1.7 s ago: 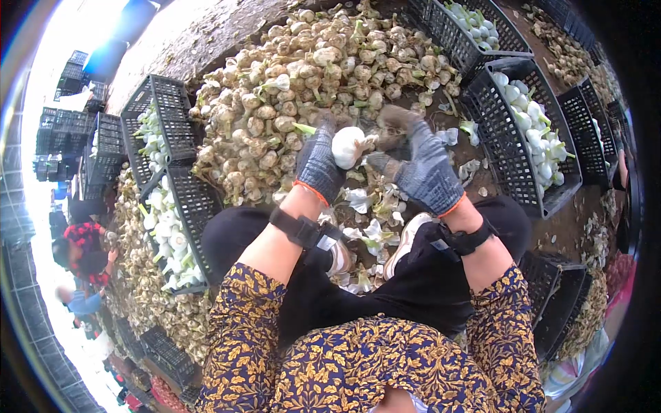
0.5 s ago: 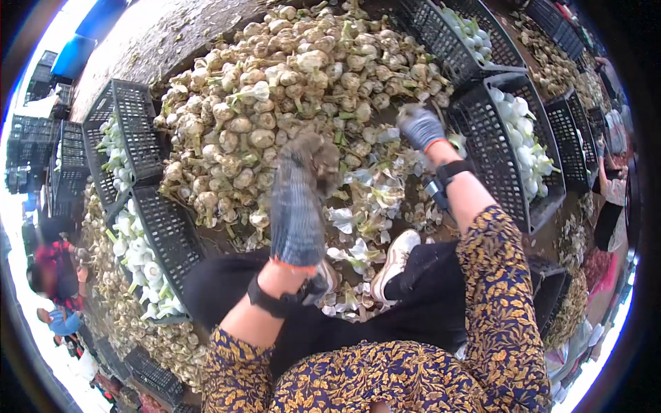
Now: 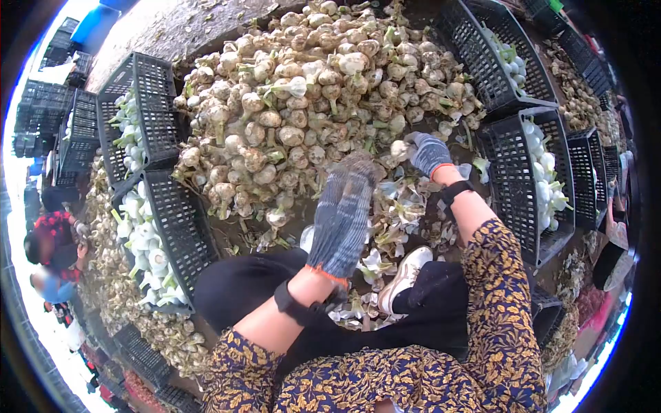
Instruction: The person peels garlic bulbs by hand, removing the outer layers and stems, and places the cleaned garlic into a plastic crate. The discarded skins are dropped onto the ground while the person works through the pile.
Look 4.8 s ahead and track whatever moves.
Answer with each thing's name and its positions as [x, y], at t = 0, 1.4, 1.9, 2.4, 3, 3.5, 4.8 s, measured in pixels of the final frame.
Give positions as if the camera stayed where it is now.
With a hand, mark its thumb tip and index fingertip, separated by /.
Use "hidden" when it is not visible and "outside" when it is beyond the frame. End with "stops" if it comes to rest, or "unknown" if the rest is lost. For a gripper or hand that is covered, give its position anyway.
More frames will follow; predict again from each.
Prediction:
garlic bulb: [400, 151] [419, 207] [418, 210] [413, 204] [407, 206] [396, 197] [407, 231]
left hand: [358, 183]/[361, 163] [417, 208]/[415, 190] [407, 202]/[405, 183] [415, 203]/[411, 182] [424, 208]/[412, 189] [393, 177]/[404, 176] [407, 208]/[409, 197]
right hand: [410, 147]/[408, 138] [426, 210]/[416, 207] [431, 224]/[429, 212] [440, 206]/[439, 196] [442, 210]/[443, 197] [473, 190]/[456, 186] [430, 216]/[414, 231]

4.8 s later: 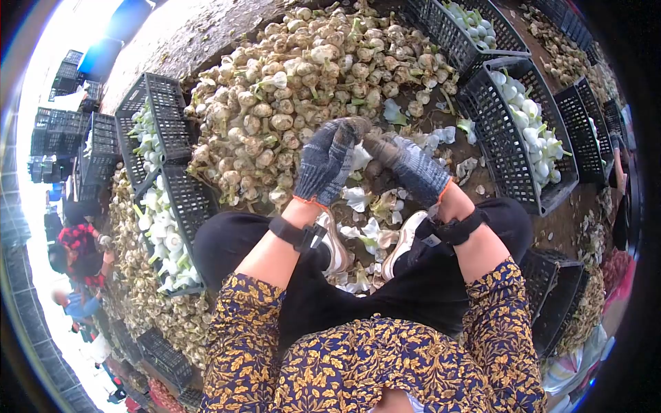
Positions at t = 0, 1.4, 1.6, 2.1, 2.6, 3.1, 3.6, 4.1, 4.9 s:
garlic bulb: [357, 155] [319, 126] [333, 130] [522, 94] hidden hidden hidden hidden hidden
garlic bulb: hidden hidden hidden hidden hidden [351, 129] [360, 133] stops
left hand: [347, 131]/[354, 127] [293, 118]/[312, 113] [302, 115]/[321, 113] [294, 116]/[307, 107] [298, 160]/[295, 139] [329, 134]/[325, 126] [346, 132]/[339, 109] [353, 142]/[349, 112] [367, 130]/[371, 129]
right hand: [371, 137]/[369, 160] [379, 167]/[370, 156] [365, 148]/[371, 126] [532, 94]/[513, 79] [367, 132]/[382, 134] [355, 139]/[357, 111] [379, 127]/[378, 129] [381, 148]/[379, 139] [394, 132]/[386, 128]

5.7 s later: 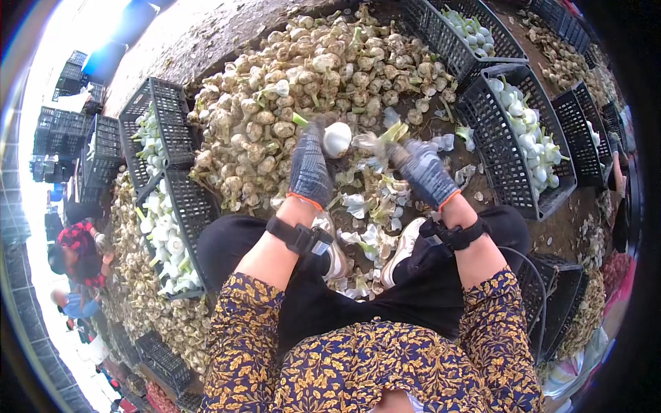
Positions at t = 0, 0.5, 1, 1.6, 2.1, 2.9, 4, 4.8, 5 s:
garlic bulb: [337, 139] [349, 156] [358, 165] [357, 152] [356, 160] [326, 148] hidden hidden hidden
left hand: [312, 120]/[330, 119] [333, 133]/[345, 124] [356, 152]/[361, 136] [346, 131]/[352, 134] [346, 141]/[346, 127] [293, 120]/[312, 121] [272, 138]/[278, 123] [338, 147]/[323, 128] [356, 149]/[357, 130]
right hand: [391, 156]/[393, 147] [379, 155]/[374, 145] [369, 159]/[364, 166] [383, 149]/[380, 145] [362, 155]/[358, 166] [395, 142]/[398, 136] [394, 118]/[395, 111] [358, 154]/[353, 132] [367, 155]/[363, 129]

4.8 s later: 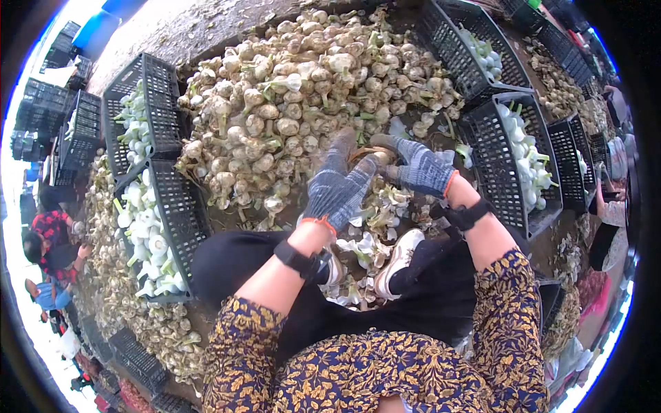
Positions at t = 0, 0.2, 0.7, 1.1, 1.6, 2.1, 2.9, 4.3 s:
garlic bulb: [378, 158] [394, 168] [393, 160] [397, 163] [393, 168] [398, 161] [386, 157] [392, 178]
left hand: [370, 160]/[351, 135] [394, 165]/[392, 144] [382, 146]/[381, 138] [387, 155]/[386, 143] [374, 145]/[382, 155] [378, 146]/[387, 150] [378, 139]/[384, 138] [387, 150]/[390, 153]
right hand: [386, 168]/[379, 144] [407, 174]/[400, 144] [408, 156]/[398, 154] [407, 173]/[403, 163] [416, 175]/[411, 164] [417, 169]/[418, 156] [424, 161]/[414, 159] [408, 174]/[393, 184]

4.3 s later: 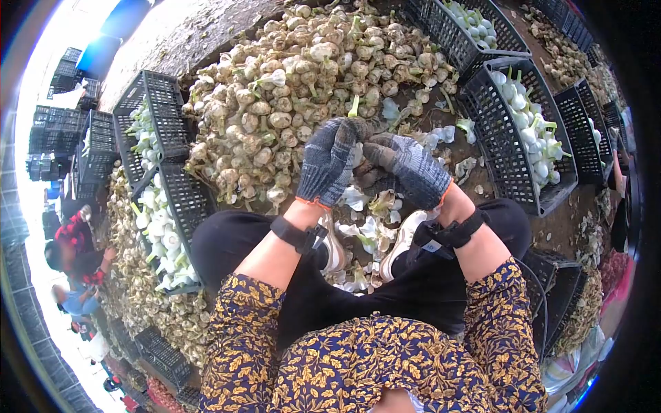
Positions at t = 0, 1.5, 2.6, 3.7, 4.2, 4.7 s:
garlic bulb: [355, 154] [360, 145] [352, 155] [335, 149] stops
left hand: [346, 127]/[356, 130] [348, 119]/[356, 123] [342, 122]/[346, 111] [308, 118]/[323, 131] stops
right hand: [367, 147]/[358, 160] [382, 141]/[386, 134] [365, 145]/[356, 152] [354, 210]/[349, 198] [352, 208]/[349, 196] [360, 184]/[371, 178]

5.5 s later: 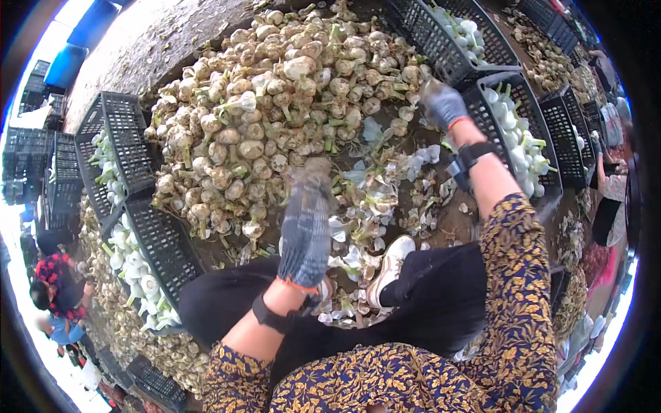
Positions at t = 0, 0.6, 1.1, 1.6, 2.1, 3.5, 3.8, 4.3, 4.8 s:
garlic bulb: hidden [377, 144] [361, 195] [360, 202] [353, 195] [357, 205] [346, 210] [311, 194] [349, 225]
left hand: [308, 193]/[319, 173] [339, 183]/[336, 166] [333, 196]/[340, 170] [343, 200]/[347, 178] [370, 202]/[342, 170] [353, 190]/[360, 185] [335, 180]/[354, 180] [281, 167]/[312, 166] [344, 200]/[352, 187]
right hand: [425, 91]/[428, 92] [392, 128]/[385, 125] [382, 202]/[372, 189] [377, 206]/[366, 193] [382, 190]/[382, 186] [387, 196]/[377, 191] [406, 191]/[384, 185] [375, 244]/[368, 218] [369, 212]/[358, 229]

